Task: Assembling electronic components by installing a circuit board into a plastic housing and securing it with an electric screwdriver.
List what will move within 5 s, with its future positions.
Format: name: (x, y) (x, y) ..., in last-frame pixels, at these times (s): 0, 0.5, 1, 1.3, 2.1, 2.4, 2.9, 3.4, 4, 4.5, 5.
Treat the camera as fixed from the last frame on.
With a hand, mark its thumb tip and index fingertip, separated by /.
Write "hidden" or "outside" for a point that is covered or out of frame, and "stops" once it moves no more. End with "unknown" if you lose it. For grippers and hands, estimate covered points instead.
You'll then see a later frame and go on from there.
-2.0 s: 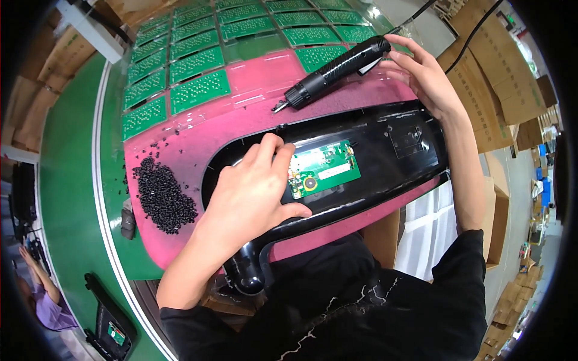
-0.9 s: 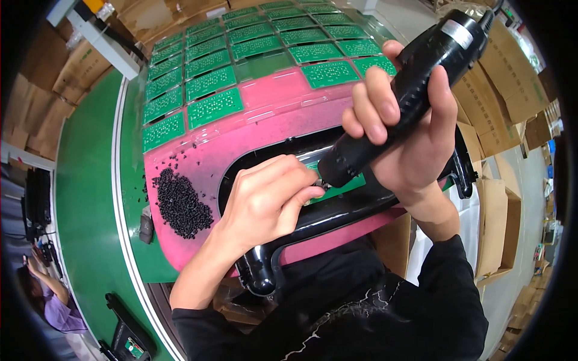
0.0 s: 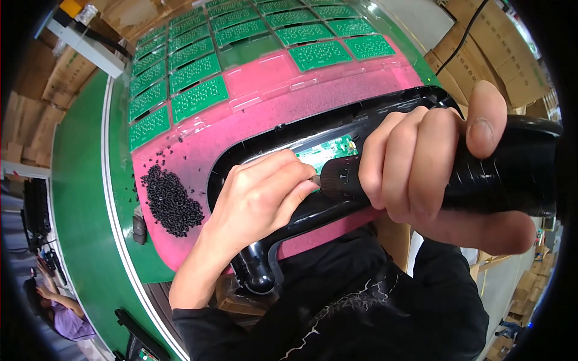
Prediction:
black electric screwdriver: (452, 170) (466, 158) (436, 90) (431, 88) (432, 124) (434, 154) (430, 166) (395, 96) (362, 72) (454, 125) (447, 145)
left hand: (312, 186)/(306, 176) (307, 177)/(308, 170) (303, 180)/(306, 173) (300, 186)/(295, 182) (303, 177)/(304, 172) (311, 191)/(308, 177) (317, 192)/(313, 181) (280, 146)/(277, 142) (287, 156)/(279, 154) (298, 175)/(296, 166) (291, 174)/(296, 169)
right hand: (507, 275)/(487, 130) (515, 214)/(447, 84) (418, 108)/(377, 72) (406, 105)/(373, 69) (441, 147)/(359, 101) (502, 172)/(431, 111) (533, 237)/(462, 97) (352, 127)/(317, 84) (291, 133)/(281, 82) (497, 164)/(408, 76) (478, 191)/(409, 100)

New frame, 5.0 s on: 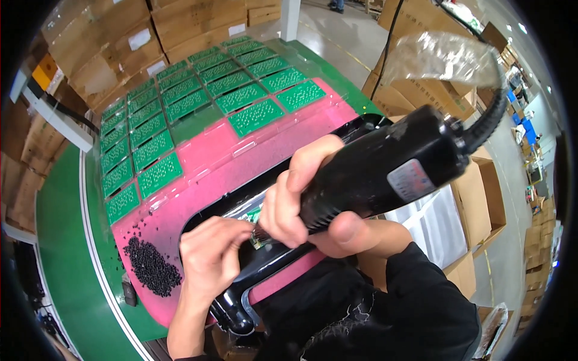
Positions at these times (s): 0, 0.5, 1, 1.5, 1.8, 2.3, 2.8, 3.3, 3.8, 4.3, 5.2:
black electric screwdriver: (361, 179) (381, 147) (367, 143) (358, 193) (353, 186) (335, 174) (322, 169) (331, 186) (372, 143) (361, 138) (316, 117)
black plastic housing: (280, 239) (280, 239) (280, 239) (280, 239) (280, 239) (280, 239) (280, 239) (280, 239) (280, 239) (280, 239) (296, 216)
green circuit board: (258, 226) (258, 226) (258, 226) (258, 226) (258, 226) (262, 221) (254, 228) (255, 227) (276, 215) (274, 216) (275, 223)
left hand: (241, 231)/(244, 226) (239, 220)/(235, 227) (250, 225)/(252, 219) (266, 237)/(263, 227) (261, 233)/(257, 225) (261, 253)/(247, 206) (259, 244)/(249, 207) (258, 246)/(249, 210) (259, 249)/(251, 209) (258, 249)/(251, 209) (220, 215)/(204, 216)
right hand: (352, 227)/(293, 165) (362, 169)/(329, 147) (318, 192)/(298, 154) (425, 244)/(328, 166) (421, 223)/(310, 152) (291, 232)/(257, 186) (277, 260)/(243, 207) (285, 259)/(244, 208) (351, 174)/(310, 150) (333, 193)/(285, 162) (389, 250)/(377, 222)

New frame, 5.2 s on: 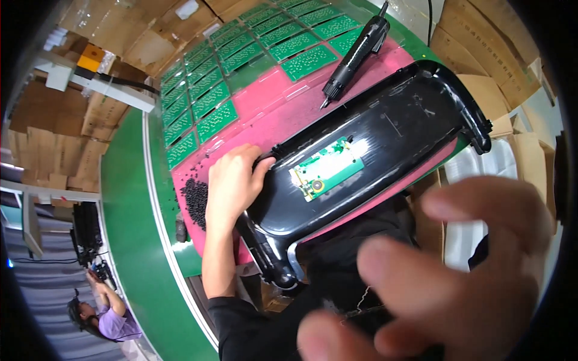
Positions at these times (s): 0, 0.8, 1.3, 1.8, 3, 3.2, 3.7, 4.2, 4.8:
black plastic housing: (348, 162) (109, 237) (144, 293) (140, 284) hidden hidden hidden hidden hidden
green circuit board: (327, 169) (121, 249) (149, 299) (146, 289) hidden hidden hidden hidden hidden
white foam sheet: (479, 194) (479, 194) (479, 194) (479, 194) (480, 200) (499, 203) (491, 209) stops
left hand: (273, 157)/(257, 158) (154, 295)/(143, 283) (154, 318)/(153, 303) (160, 284)/(150, 291) (337, 220)/(345, 223) (334, 220)/(345, 222) (340, 230)/(342, 218) (348, 223)/(357, 223) (348, 221)/(358, 219)

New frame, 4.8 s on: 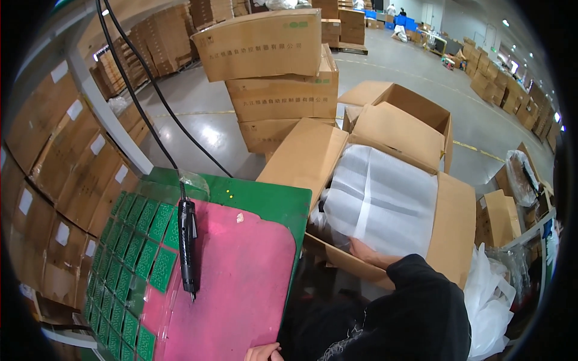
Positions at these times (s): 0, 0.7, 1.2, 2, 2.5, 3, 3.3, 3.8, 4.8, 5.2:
black plastic housing: hidden hidden hidden (371, 155) (252, 302) (240, 305) (245, 305) stops
green circuit board: (163, 270) (163, 270) (163, 270) (163, 270) (163, 270) (159, 272) (173, 332) (231, 338) (229, 336) (224, 327)
left hand: (272, 349)/(275, 344) (272, 349)/(277, 343) (276, 344)/(275, 339) outside (208, 338)/(195, 337) (193, 339)/(184, 344) (200, 356)/(165, 339) outside/(205, 342) outside/(206, 340) (241, 353)/(205, 336)
right hand: (347, 252)/(347, 239) (360, 237)/(368, 230) (381, 229)/(380, 219) (384, 114)/(380, 102) (177, 301)/(172, 285) (157, 260)/(149, 265) (188, 332)/(169, 341) (231, 308)/(224, 306) (263, 320)/(225, 305) (250, 306)/(215, 297)

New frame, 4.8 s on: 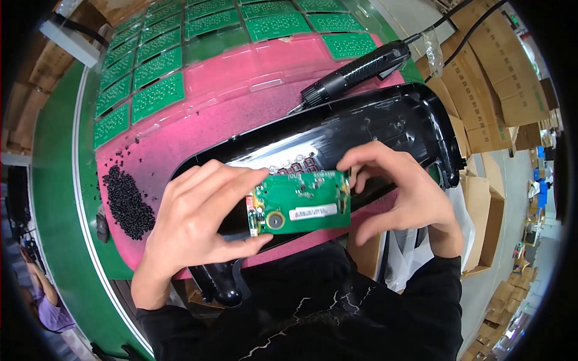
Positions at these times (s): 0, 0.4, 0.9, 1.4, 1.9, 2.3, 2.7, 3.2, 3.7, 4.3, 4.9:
black electric screwdriver: (356, 73) (356, 73) (356, 73) (356, 73) (357, 70) (339, 43) (360, 77) (376, 198) (382, 247) (347, 277) (441, 167)
green circuit board: (299, 202) (289, 179) (292, 177) (291, 174) (285, 178) stops
left hand: (259, 234)/(262, 175) (259, 219)/(253, 163) (262, 218)/(255, 164) (266, 214)/(258, 164) (130, 180)/(122, 170) (124, 180)/(129, 173) (189, 173)/(191, 163) (244, 201)/(241, 181) (247, 194)/(239, 186) (264, 218)/(257, 197) (238, 185)/(231, 177)
right hand: (353, 228)/(344, 170) (335, 191)/(326, 143) (334, 184)/(328, 142) (340, 185)/(331, 141) (398, 59)/(396, 33) (329, 13)/outside (434, 13)/outside (545, 159)/(495, 75) unknown

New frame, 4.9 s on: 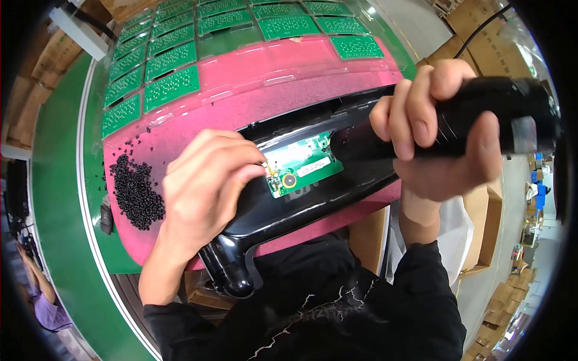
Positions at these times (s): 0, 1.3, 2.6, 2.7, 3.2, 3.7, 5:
black electric screwdriver: (447, 125) (428, 169) (338, 90) (346, 105) (386, 185) (336, 184) (431, 209)
left hand: (259, 167)/(254, 157) (283, 189)/(278, 177) (262, 170)/(252, 167) (263, 173)/(253, 169) (276, 184)/(269, 174) (265, 168)/(266, 161) (291, 230)/(301, 169)
right hand: (505, 130)/(437, 79) (528, 201)/(486, 120) (294, 129)/(276, 89) (328, 126)/(293, 86) (505, 225)/(422, 113) (367, 243)/(322, 142) (525, 257)/(497, 178)

